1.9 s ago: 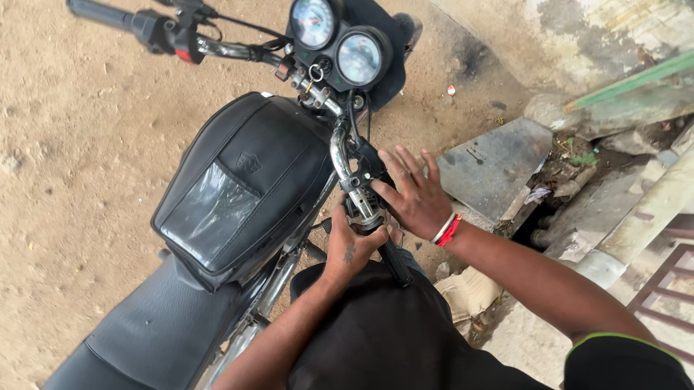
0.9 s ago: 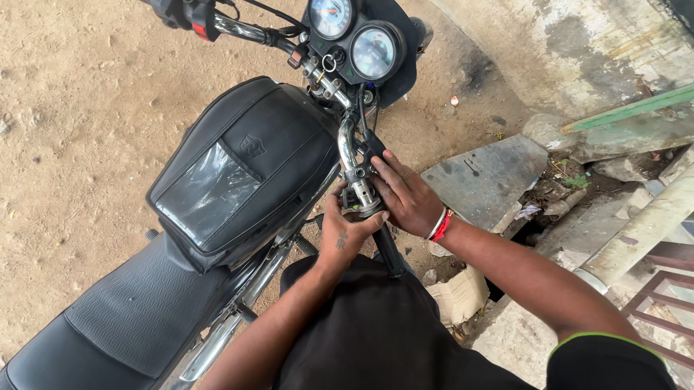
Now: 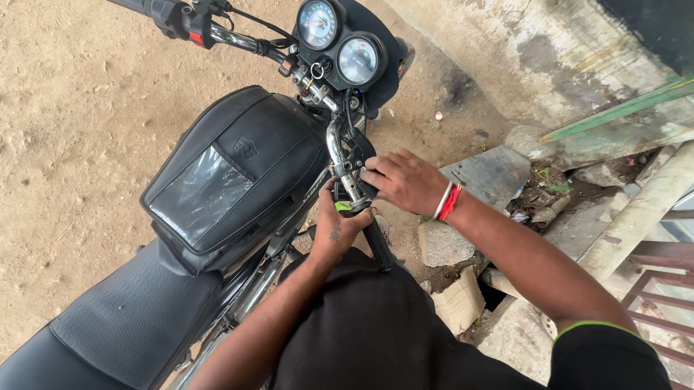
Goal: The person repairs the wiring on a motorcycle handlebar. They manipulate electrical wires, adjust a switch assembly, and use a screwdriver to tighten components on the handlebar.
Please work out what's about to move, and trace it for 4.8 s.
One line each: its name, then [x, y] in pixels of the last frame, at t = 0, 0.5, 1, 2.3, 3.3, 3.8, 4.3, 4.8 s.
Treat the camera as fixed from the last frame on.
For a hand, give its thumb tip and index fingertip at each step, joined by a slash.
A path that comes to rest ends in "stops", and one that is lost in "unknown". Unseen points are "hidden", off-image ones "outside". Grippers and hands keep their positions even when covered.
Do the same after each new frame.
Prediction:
black switch housing with blue button: [368, 185] [370, 176] [370, 172] [374, 174] [384, 174] [373, 171] [361, 177] [362, 176]
black rubber throttle grip: [376, 242] [377, 237] [378, 230] [383, 229] [382, 226] [377, 225] stops
left hand: [373, 210]/[338, 180] [374, 207]/[343, 170] [371, 202]/[361, 178] [360, 198]/[348, 178] [365, 199]/[358, 174] [351, 170]/[353, 169] [338, 164]/[359, 177] [359, 193]/[358, 174]
right hand: [374, 196]/[364, 170] [381, 187]/[367, 165] [378, 185]/[368, 158] [376, 190]/[366, 164] [371, 213]/[370, 209] [392, 193]/[389, 182] [365, 194]/[360, 162] [374, 184]/[361, 161]

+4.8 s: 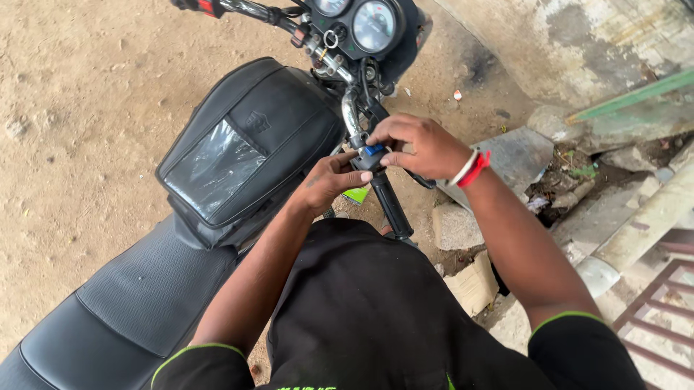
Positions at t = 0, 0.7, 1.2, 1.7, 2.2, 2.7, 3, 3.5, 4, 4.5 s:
black switch housing with blue button: [372, 157] [375, 153] [368, 157] [359, 156] [354, 158] [355, 159] [352, 156] stops
black rubber throttle grip: [390, 206] [390, 206] [390, 206] [390, 206] [377, 206] [376, 208] [370, 203] [365, 202] [371, 208] [352, 185]
left hand: [368, 174]/[367, 156] [362, 170]/[365, 152] [360, 170]/[366, 149] [370, 162]/[367, 158] [366, 162]/[363, 162] [369, 159]/[361, 156] [363, 157]/[358, 152] [361, 158]/[354, 155] [365, 163]/[357, 154] [364, 158]/[351, 150]
right hand: [385, 165]/[373, 141] [388, 159]/[376, 137] [382, 165]/[368, 142] [370, 168]/[370, 142] [377, 201]/[352, 198] [377, 193]/[353, 201] [361, 198]/[352, 198] [352, 209]/[364, 176] [380, 205]/[356, 196] [394, 211]/[405, 173]

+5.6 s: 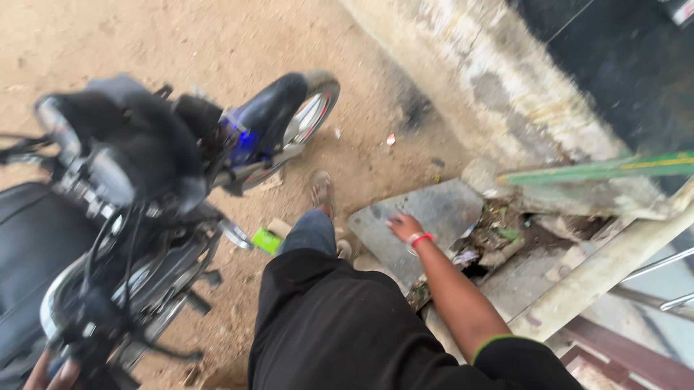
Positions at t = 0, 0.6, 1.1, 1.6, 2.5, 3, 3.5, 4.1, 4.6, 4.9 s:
black switch housing with blue button: [63, 360] hidden hidden hidden [157, 280] [152, 271] [148, 274] [146, 268] stops
green-handled screwdriver with yellow shaft: hidden outside outside outside [50, 236] [52, 232] [72, 299] [49, 319] [6, 331] [7, 319]
left hand: [77, 346]/[87, 317] [124, 242]/[129, 229] [113, 197]/[121, 192] [134, 244]/[138, 234] [165, 272]/[164, 265] [160, 261]/[157, 257] [153, 263]/[154, 260] [152, 258]/[153, 256] stops
right hand: [375, 214]/[378, 211] [424, 60]/[427, 58] outside outside [96, 236]/[86, 229] [76, 228]/[75, 218] [126, 274]/[131, 276] [103, 297]/[95, 280] outside/[66, 277] outside/[60, 273]

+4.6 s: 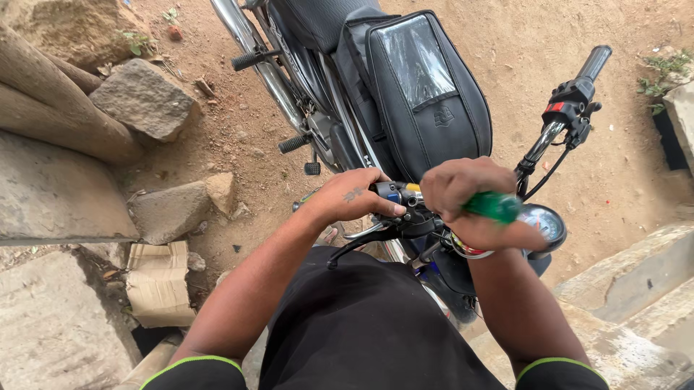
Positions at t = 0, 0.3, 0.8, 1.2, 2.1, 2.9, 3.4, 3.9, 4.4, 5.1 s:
black switch housing with blue button: [388, 193] [389, 193] [388, 192] [388, 190] [389, 185] [394, 181] [396, 189] [396, 189] [401, 181] [405, 182]
green-handled screwdriver with yellow shaft: [468, 200] [479, 210] [436, 200] [456, 199] [495, 197] [515, 208] [459, 97] [436, 116] [482, 180] [437, 227]
left hand: [401, 214]/[385, 190] [402, 216]/[385, 189] [402, 216]/[384, 190] [400, 216]/[384, 185] [402, 207]/[399, 182] [409, 199]/[403, 168] [402, 145]/[384, 130] [410, 99]/[425, 74] [394, 206]/[396, 151] [396, 208]/[404, 185]
right hand: [549, 250]/[457, 216] [572, 268]/[469, 226] [437, 209]/[467, 145] [452, 206]/[469, 166] [435, 192]/[427, 144] [436, 197]/[435, 164] [448, 108]/[455, 103] [436, 121]/[429, 87] [464, 187]/[454, 165] [418, 220]/[413, 203]

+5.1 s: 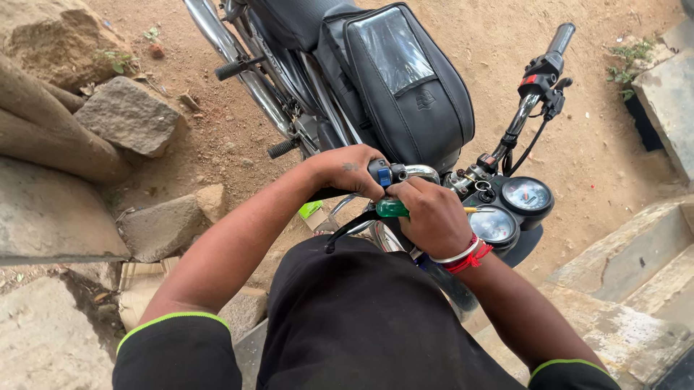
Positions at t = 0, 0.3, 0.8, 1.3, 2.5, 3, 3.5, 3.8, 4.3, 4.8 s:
black switch housing with blue button: [381, 173] [379, 173] [376, 176] [373, 175] [371, 167] [370, 166] [368, 163] hidden hidden hidden
green-handled screwdriver with yellow shaft: [410, 208] [406, 205] [469, 197] [447, 207] [432, 180] [424, 178] hidden hidden hidden [460, 171]
left hand: [375, 200]/[383, 180] [374, 200]/[383, 178] [383, 218]/[381, 169] [379, 211]/[380, 170] [368, 197]/[383, 163] [368, 198]/[383, 160] [371, 196]/[390, 152] [379, 190]/[386, 146] [361, 177]/[363, 145] [355, 163]/[364, 156]
right hand: [395, 208]/[389, 191] [396, 203]/[387, 186] [517, 211]/[452, 188] [461, 232]/[419, 196] [417, 193]/[398, 137] [413, 189]/[404, 137] [410, 188]/[409, 141] [414, 176]/[418, 125] [422, 176]/[409, 143] [445, 194]/[419, 201]

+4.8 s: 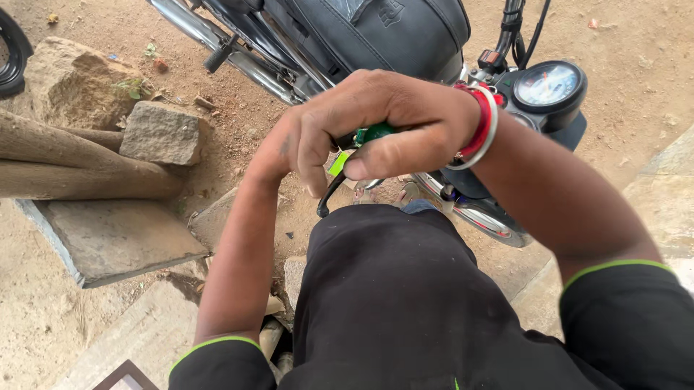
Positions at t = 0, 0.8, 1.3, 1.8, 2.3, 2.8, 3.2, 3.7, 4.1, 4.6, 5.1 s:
black switch housing with blue button: hidden [339, 120] [345, 133] [341, 135] [346, 132] [339, 128] [338, 115] [354, 126] [382, 146] stops
green-handled screwdriver with yellow shaft: [374, 135] [398, 128] [548, 174] [500, 239] [471, 240] [482, 256] [473, 275] [476, 282] [473, 276] [474, 276] [469, 273]
left hand: [334, 131]/[345, 118] [350, 130]/[344, 106] [370, 158]/[337, 109] [368, 155]/[337, 91] [369, 152]/[340, 94] [361, 153]/[337, 94] [365, 137]/[337, 88] [372, 137]/[343, 95] [386, 128]/[372, 100] [396, 169]/[378, 102] [397, 178]/[372, 94]
right hand: [357, 173]/[342, 185] [362, 121]/[341, 120] [597, 195]/[521, 180] [470, 235]/[463, 228] [444, 235]/[441, 228] [465, 247]/[470, 250] [461, 266]/[461, 272] [465, 268]/[461, 278] [460, 261]/[456, 271] [464, 260]/[458, 272] [458, 259]/[453, 269]

